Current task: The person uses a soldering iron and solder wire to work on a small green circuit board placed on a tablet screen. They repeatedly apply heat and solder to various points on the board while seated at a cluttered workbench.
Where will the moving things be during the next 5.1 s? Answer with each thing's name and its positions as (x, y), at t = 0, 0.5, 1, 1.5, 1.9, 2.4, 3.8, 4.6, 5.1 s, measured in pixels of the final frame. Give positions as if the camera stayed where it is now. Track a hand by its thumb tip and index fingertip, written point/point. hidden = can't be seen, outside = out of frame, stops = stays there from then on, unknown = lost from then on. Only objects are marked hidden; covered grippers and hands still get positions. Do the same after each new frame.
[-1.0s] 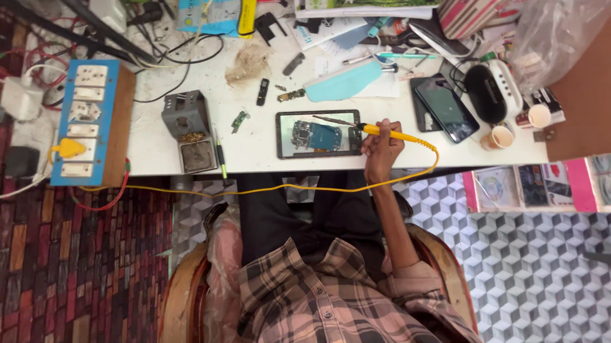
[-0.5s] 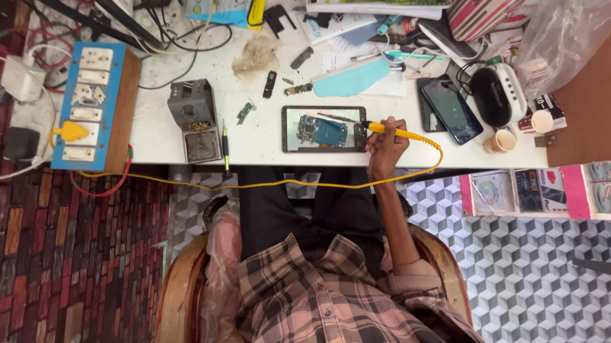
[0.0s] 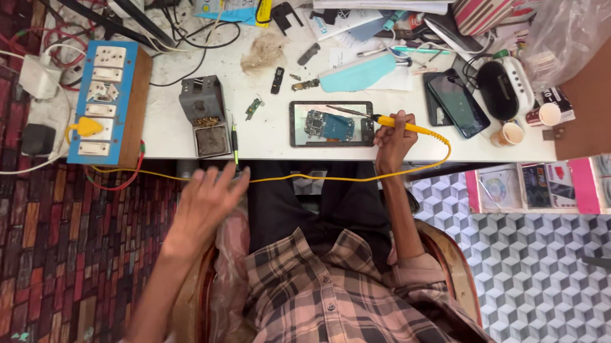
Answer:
green and black screwdriver: (235, 142) (235, 142) (225, 137) (270, 104) (283, 103) (279, 112) (287, 117) stops
left hand: (222, 192)/(241, 169) (222, 173)/(236, 152) (235, 130)/(226, 133) (263, 99)/(268, 95) (276, 99)/(284, 101) (267, 108)/(281, 108) (282, 110)/(291, 99) (275, 112)/(284, 101) (277, 111)/(284, 105)
right hand: (403, 113)/(393, 121) (404, 110)/(393, 119) (409, 108)/(397, 116) (418, 113)/(397, 114) (415, 114)/(396, 118) (418, 113)/(399, 117) (412, 116)/(395, 123) (403, 109)/(391, 121) (400, 109)/(390, 120)

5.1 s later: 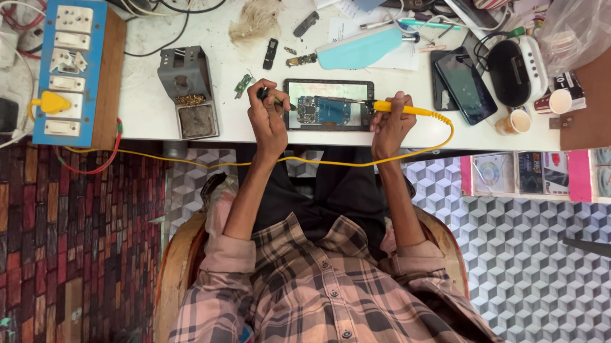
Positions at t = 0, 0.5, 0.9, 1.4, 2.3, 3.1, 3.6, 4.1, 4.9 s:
yellow soldering iron: (381, 106) (393, 92) (391, 100) (382, 104) (381, 104) (382, 102) (382, 104) stops
right hand: (401, 94)/(390, 105) (408, 95)/(395, 87) (410, 90)/(395, 99) (402, 92)/(388, 102) stops

